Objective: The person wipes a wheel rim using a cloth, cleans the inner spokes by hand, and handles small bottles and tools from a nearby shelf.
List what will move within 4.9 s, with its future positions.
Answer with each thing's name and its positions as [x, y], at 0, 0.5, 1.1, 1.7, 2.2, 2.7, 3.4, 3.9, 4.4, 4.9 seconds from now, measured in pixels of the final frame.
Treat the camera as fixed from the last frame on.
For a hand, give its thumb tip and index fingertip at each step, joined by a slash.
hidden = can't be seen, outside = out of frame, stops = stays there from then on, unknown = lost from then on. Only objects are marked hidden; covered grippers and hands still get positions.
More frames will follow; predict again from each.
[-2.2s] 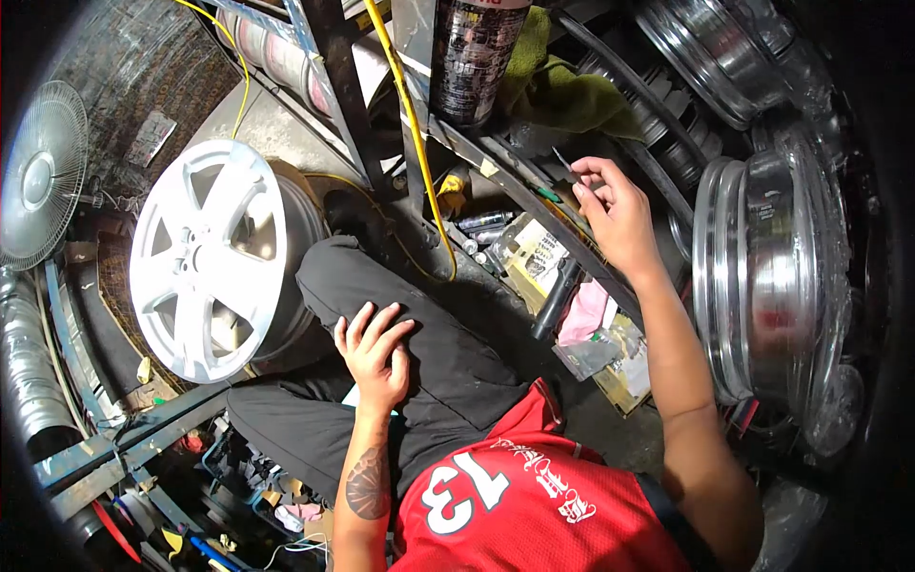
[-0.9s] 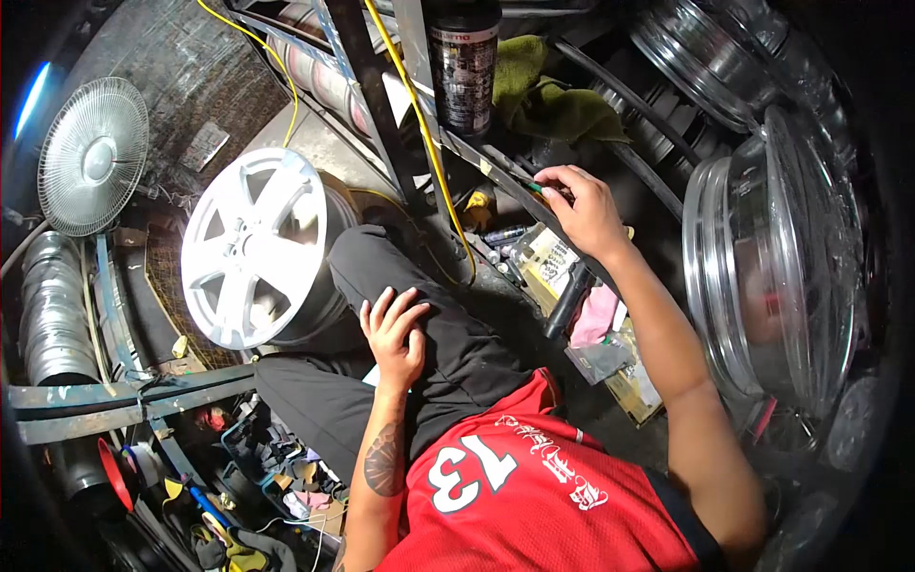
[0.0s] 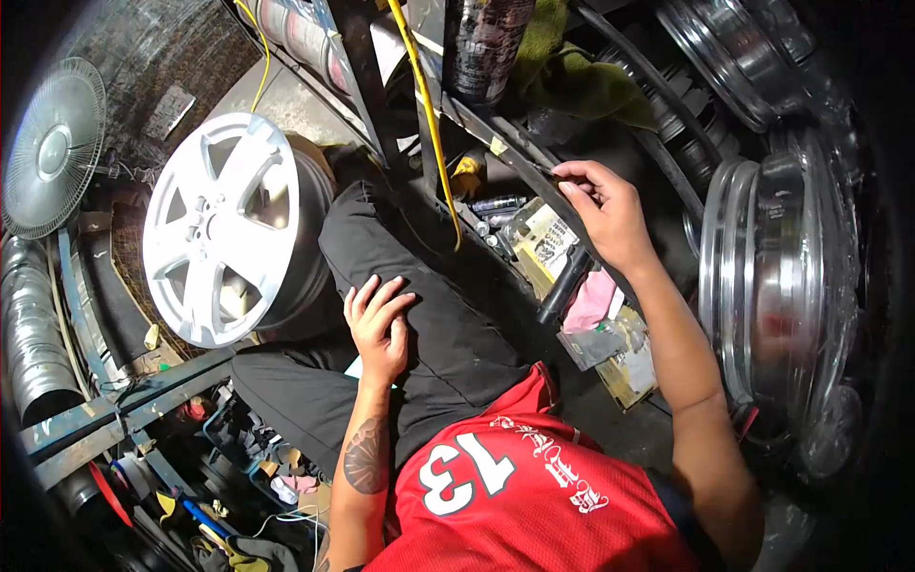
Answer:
clear plastic bottle with orange cap: hidden hidden hidden hidden hidden hidden [508, 209] [486, 203] [503, 201] [505, 219]
thin metal blade tool: [568, 179] [570, 181] [597, 186] hidden hidden hidden hidden hidden hidden hidden
left hand: [399, 316]/[412, 298] [403, 294]/[415, 278] [409, 295]/[422, 277] [403, 303]/[416, 287] [401, 302]/[413, 287] [391, 310]/[405, 294] [393, 309]/[409, 294] [391, 309]/[404, 295] [392, 301]/[403, 286] [390, 301]/[402, 290]
right hand: [567, 185]/[560, 173] [570, 186]/[561, 173] [585, 182]/[577, 164] [593, 185]/[583, 173] [490, 254]/[481, 237] [515, 244]/[525, 247] [496, 212]/[515, 209] [476, 206]/[489, 208] [509, 200]/[511, 212] [517, 219]/[519, 229]

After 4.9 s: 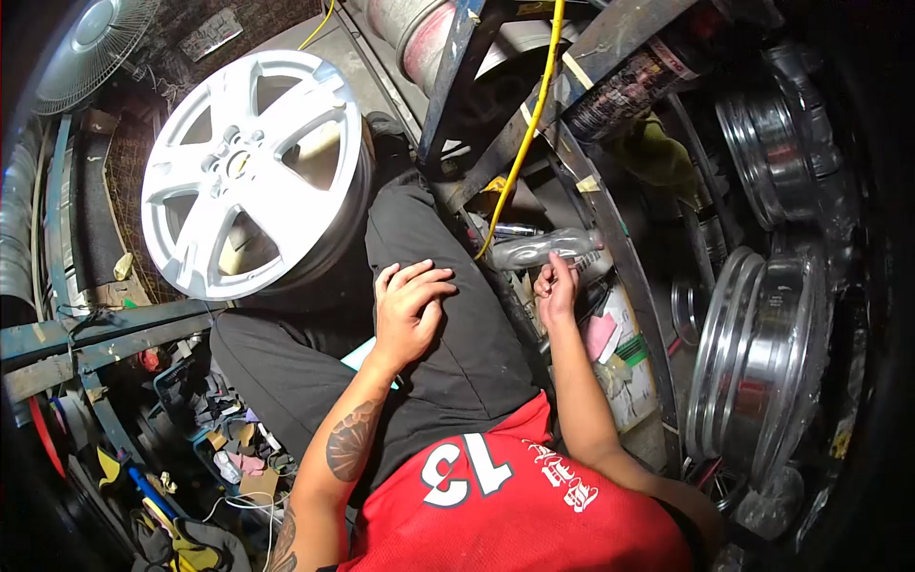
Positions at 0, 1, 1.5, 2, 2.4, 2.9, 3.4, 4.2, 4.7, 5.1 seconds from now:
clear plastic bottle with orange cap: [546, 249] [550, 249] [396, 296] [380, 265] hidden hidden hidden hidden [371, 292] [372, 295]
left hand: [432, 300]/[449, 292] [432, 312]/[448, 299] [413, 316]/[360, 274] [380, 307]/[362, 274] [375, 317]/[371, 293] [371, 324]/[367, 318] [365, 310]/[360, 298] [378, 296]/[357, 291] [366, 325]/[348, 297] [377, 316]/[362, 286]
right hand: [559, 252]/[556, 261] [538, 279]/[555, 242] [396, 331]/[393, 282] [434, 241]/[424, 217] [407, 168]/[408, 163] [423, 269]/[425, 270] [404, 271]/[403, 266] [397, 274]/[395, 271] [392, 269]/[391, 269] [385, 273]/[384, 272]

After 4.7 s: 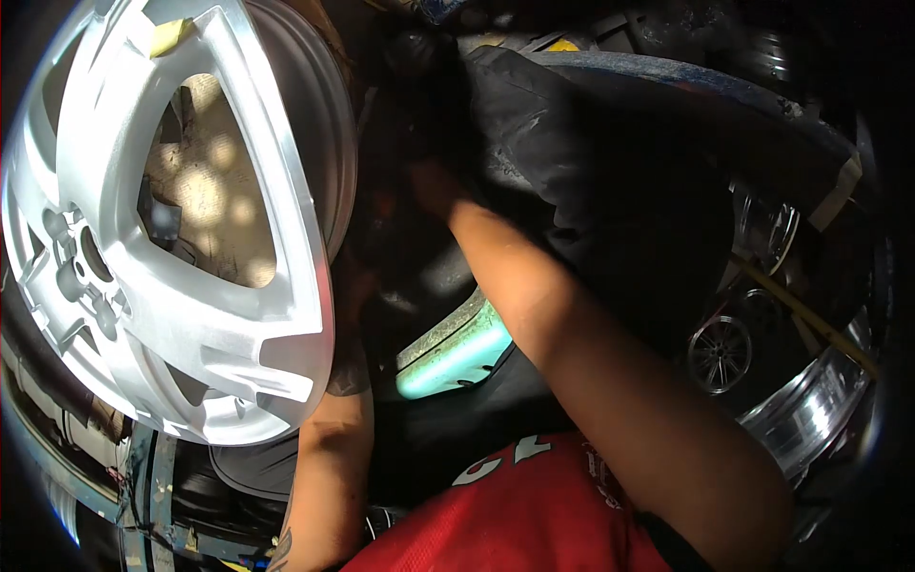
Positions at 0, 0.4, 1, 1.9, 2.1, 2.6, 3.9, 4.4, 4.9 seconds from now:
clear plastic bottle with orange cap: [380, 212] [384, 220] [390, 239] [387, 249] [394, 244] [406, 249] hidden hidden [406, 250]
left hand: [385, 262]/[351, 226] [397, 246]/[367, 211] [409, 242]/[397, 227] [409, 251]/[378, 221] [409, 253]/[375, 219] [432, 255]/[392, 211] [466, 351]/[460, 340] [443, 351]/[430, 350] [443, 333]/[429, 329]
right hand: [403, 177]/[401, 174] [398, 197]/[395, 192] [401, 185]/[402, 187] [404, 185]/[404, 183] [395, 188]/[397, 185] [403, 161]/[405, 167] [320, 129]/[326, 124] [377, 151]/[377, 146] [403, 167]/[404, 168]

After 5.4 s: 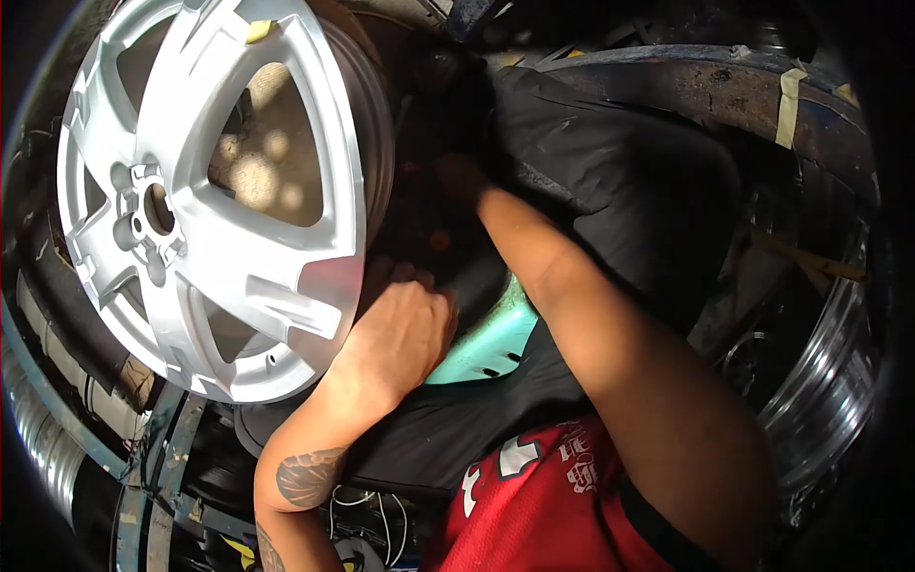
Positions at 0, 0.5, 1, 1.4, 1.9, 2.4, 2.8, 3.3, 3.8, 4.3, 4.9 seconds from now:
left hand: [451, 315]/[429, 313] [453, 332]/[427, 339] [501, 321]/[473, 318] [482, 287]/[459, 287] [492, 557]/[492, 536] outside outside [496, 407]/[506, 386] [493, 364]/[513, 336] [466, 339]/[476, 297] [465, 336]/[472, 292]
right hand: [430, 176]/[432, 177] [430, 174]/[434, 175] [423, 184]/[423, 188] [432, 181]/[422, 192] [426, 186]/[421, 187] [409, 183]/[403, 182] [362, 225]/[359, 222] [443, 174]/[442, 165] [433, 172]/[433, 175] [432, 179]/[434, 180] [436, 179]/[437, 178]

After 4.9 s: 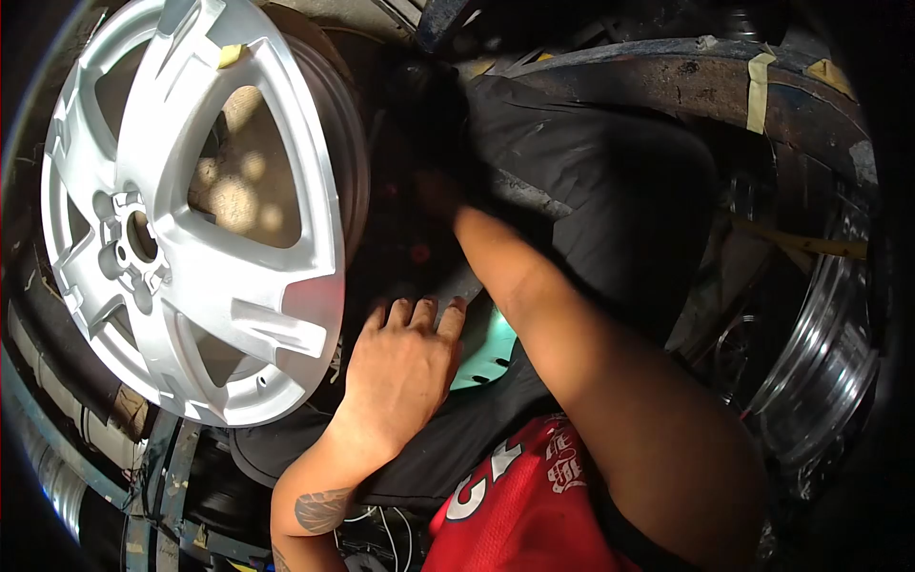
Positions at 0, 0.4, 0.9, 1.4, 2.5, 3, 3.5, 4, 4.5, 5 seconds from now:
left hand: [450, 345]/[454, 301] [448, 348]/[439, 321] [446, 347]/[433, 326] [444, 343]/[435, 325] [445, 351]/[431, 329] [452, 370]/[440, 356] outside [140, 567]/[119, 559] [142, 527]/[118, 512] [119, 483]/[97, 458]

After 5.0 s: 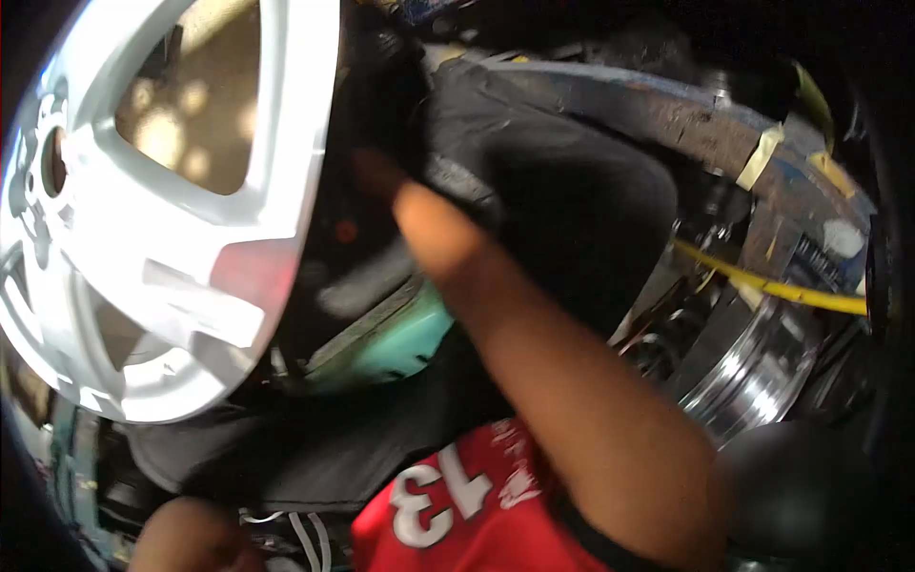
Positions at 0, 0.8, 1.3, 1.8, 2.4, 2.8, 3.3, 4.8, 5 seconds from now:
right hand: [346, 174]/[343, 171] [339, 174]/[336, 165] [348, 164]/[346, 164] [352, 157]/[351, 162] [351, 155]/[350, 158] [347, 159]/[348, 163] [349, 159]/[351, 163] [347, 154]/[344, 158] [338, 160]/[334, 165]

